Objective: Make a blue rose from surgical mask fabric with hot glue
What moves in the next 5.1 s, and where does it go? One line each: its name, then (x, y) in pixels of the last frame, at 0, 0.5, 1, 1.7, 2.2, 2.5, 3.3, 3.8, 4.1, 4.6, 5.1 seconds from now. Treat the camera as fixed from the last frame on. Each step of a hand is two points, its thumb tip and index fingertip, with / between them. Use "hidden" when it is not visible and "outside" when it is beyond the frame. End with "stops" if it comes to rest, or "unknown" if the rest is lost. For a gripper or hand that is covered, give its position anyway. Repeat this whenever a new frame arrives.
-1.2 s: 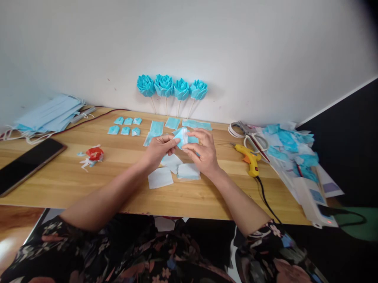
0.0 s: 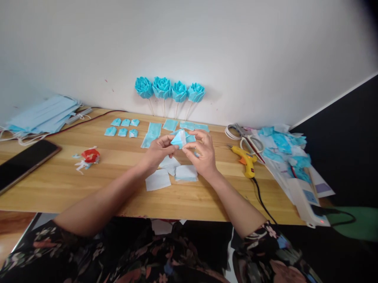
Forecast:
left hand: (181, 147)/(181, 142) (184, 150)/(180, 147) (183, 150)/(180, 144) (185, 151)/(180, 144) (183, 152)/(181, 146) (183, 153)/(180, 143) (185, 151)/(182, 137) (182, 148)/(176, 130) (182, 148)/(177, 132) (178, 139)/(177, 130) (177, 139)/(178, 142)
right hand: (185, 147)/(184, 149) (185, 147)/(185, 149) (184, 148)/(189, 131) (186, 148)/(188, 128) (185, 148)/(189, 127) (186, 148)/(188, 127) (184, 148)/(188, 126) (190, 144)/(190, 126) (185, 147)/(182, 143) (187, 148)/(191, 151) (185, 149)/(189, 152)

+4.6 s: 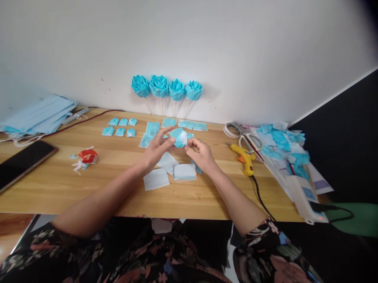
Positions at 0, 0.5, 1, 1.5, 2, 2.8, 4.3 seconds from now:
folded blue mask fabric petal: (181, 140) (179, 141) (179, 141) (178, 140) (180, 143) (181, 143) (181, 149)
left hand: (176, 138)/(174, 128) (175, 138)/(176, 141) (179, 141)/(177, 147) (178, 146)/(175, 150) (181, 150)/(176, 152) (180, 146)/(175, 152) (182, 152)/(175, 156)

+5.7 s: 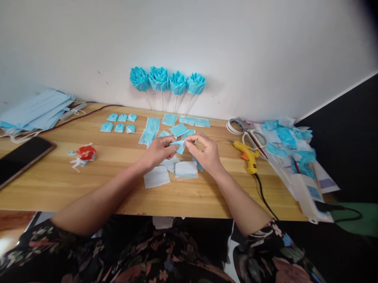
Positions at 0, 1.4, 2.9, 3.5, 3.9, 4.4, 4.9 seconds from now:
right hand: (187, 142)/(185, 144) (190, 145)/(184, 128) (193, 147)/(191, 122) (190, 148)/(194, 121) (189, 148)/(195, 121) (188, 148)/(194, 122) (187, 149)/(192, 123)

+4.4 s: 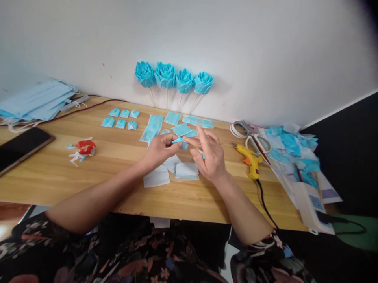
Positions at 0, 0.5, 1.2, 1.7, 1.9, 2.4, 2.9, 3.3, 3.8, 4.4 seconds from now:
right hand: (191, 149)/(200, 122) (191, 150)/(198, 123) (191, 150)/(197, 124) (191, 150)/(198, 123) (190, 150)/(197, 125) (190, 150)/(197, 125) (193, 148)/(197, 122) (198, 137)/(191, 129) (188, 144)/(189, 145) (192, 141)/(188, 145)

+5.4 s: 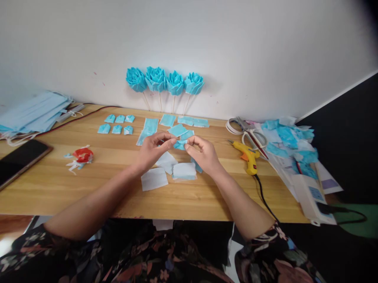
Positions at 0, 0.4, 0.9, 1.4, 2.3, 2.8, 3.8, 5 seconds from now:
left hand: (177, 139)/(177, 142) (179, 144)/(179, 146) (178, 143)/(177, 147) (178, 142)/(176, 145) (179, 147)/(176, 151) (178, 148)/(176, 152) (178, 144)/(173, 151) (185, 153)/(180, 154)
right hand: (185, 146)/(188, 150) (184, 147)/(186, 151) (184, 147)/(186, 151) (183, 147)/(187, 152) (183, 146)/(181, 140) (182, 150)/(178, 142) (189, 139)/(183, 132) (187, 140)/(189, 127)

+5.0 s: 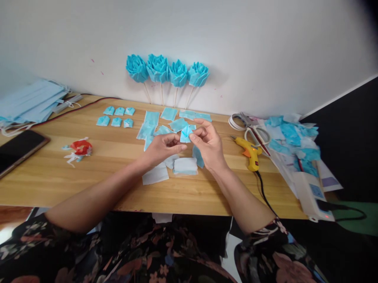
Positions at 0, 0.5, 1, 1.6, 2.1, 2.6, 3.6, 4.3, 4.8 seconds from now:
left hand: (188, 147)/(182, 148) (186, 142)/(179, 146) (181, 142)/(175, 146) (187, 144)/(180, 145) (183, 145)/(176, 147) (183, 144)/(177, 147) (181, 142)/(174, 147) (180, 142)/(175, 147) (177, 135)/(172, 140)
right hand: (190, 134)/(192, 121) (188, 134)/(194, 115) (188, 133)/(188, 118) (187, 135)/(189, 119) (202, 125)/(197, 116) (189, 137)/(187, 122) (186, 139)/(182, 127) (186, 139)/(181, 127) (191, 134)/(186, 123)

